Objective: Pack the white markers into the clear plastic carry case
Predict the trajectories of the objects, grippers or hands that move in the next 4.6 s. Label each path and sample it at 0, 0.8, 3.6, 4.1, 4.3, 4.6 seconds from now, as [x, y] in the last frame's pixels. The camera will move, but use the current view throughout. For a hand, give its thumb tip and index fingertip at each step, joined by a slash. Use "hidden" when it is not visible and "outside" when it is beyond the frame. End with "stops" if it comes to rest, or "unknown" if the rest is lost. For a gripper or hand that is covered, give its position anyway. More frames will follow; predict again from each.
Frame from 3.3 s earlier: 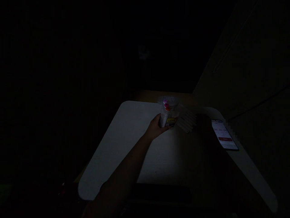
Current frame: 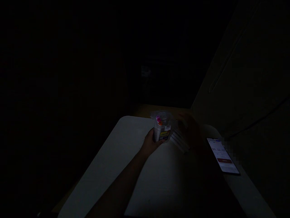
white marker with pink cap: [160, 124] hidden [166, 126] stops
right hand: [176, 120]/[176, 114] [161, 131]/[160, 124] unknown

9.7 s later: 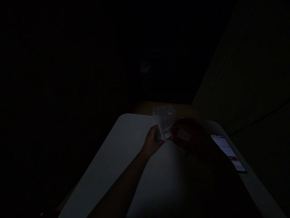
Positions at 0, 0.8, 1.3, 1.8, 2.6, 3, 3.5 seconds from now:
white marker with pink cap: [168, 130] [181, 134] [187, 135] hidden hidden hidden hidden

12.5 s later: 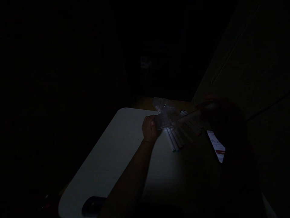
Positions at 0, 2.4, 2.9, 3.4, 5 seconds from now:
white marker with blue cap: [195, 113] [176, 120] [178, 119] [176, 120] [173, 121]
white marker: hidden [188, 133] [189, 129] [190, 126] hidden
right hand: [200, 108]/[200, 98] [191, 116]/[194, 113] unknown

